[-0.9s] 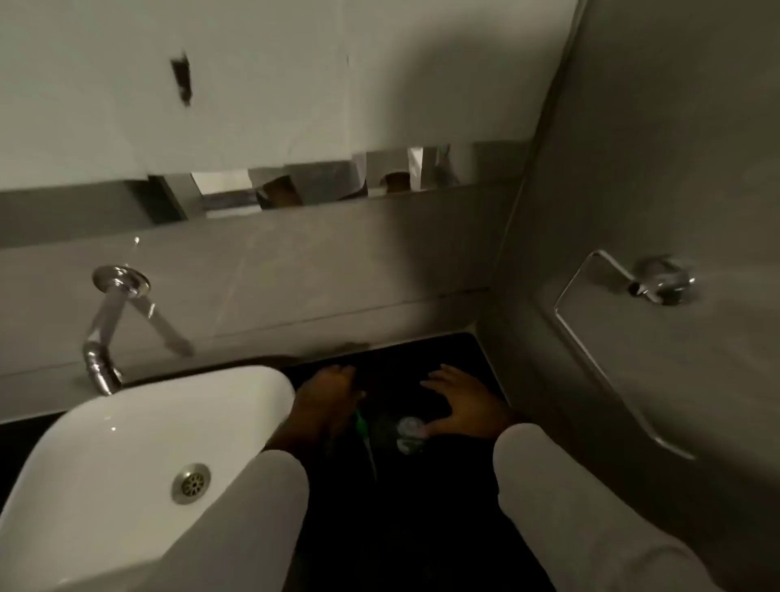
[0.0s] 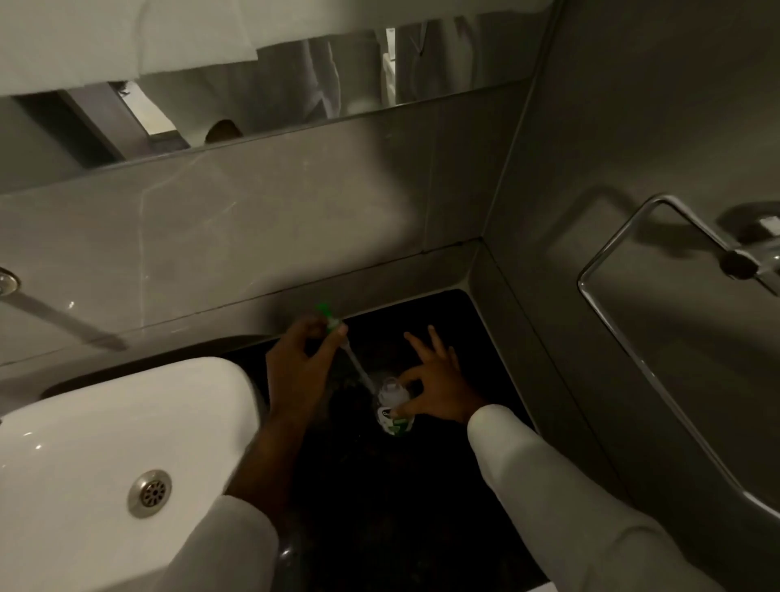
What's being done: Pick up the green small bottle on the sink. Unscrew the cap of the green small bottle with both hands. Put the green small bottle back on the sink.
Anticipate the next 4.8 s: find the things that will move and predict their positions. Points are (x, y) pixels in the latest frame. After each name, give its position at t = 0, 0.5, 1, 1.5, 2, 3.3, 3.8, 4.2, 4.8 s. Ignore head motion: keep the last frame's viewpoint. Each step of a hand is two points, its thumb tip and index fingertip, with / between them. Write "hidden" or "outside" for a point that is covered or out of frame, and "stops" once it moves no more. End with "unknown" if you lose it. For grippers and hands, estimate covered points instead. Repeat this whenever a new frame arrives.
green pump cap with dip tube: (333, 323) (379, 334) (395, 361) (392, 363) (402, 366) (391, 371) (390, 372) (388, 372) (379, 373)
left hand: (343, 328)/(334, 321) (381, 350)/(374, 334) (388, 379)/(393, 355) (387, 379)/(390, 365) (396, 385)/(388, 362) (401, 381)/(389, 374) (392, 388)/(389, 368) (398, 385)/(386, 372) (387, 385)/(382, 363)
right hand: (393, 411)/(401, 398) (394, 407)/(397, 390) (392, 401)/(396, 374) (392, 400)/(398, 361) (399, 398)/(403, 375) (392, 405)/(394, 361) (390, 406)/(395, 374) (387, 407)/(390, 378) (386, 408)/(386, 385)

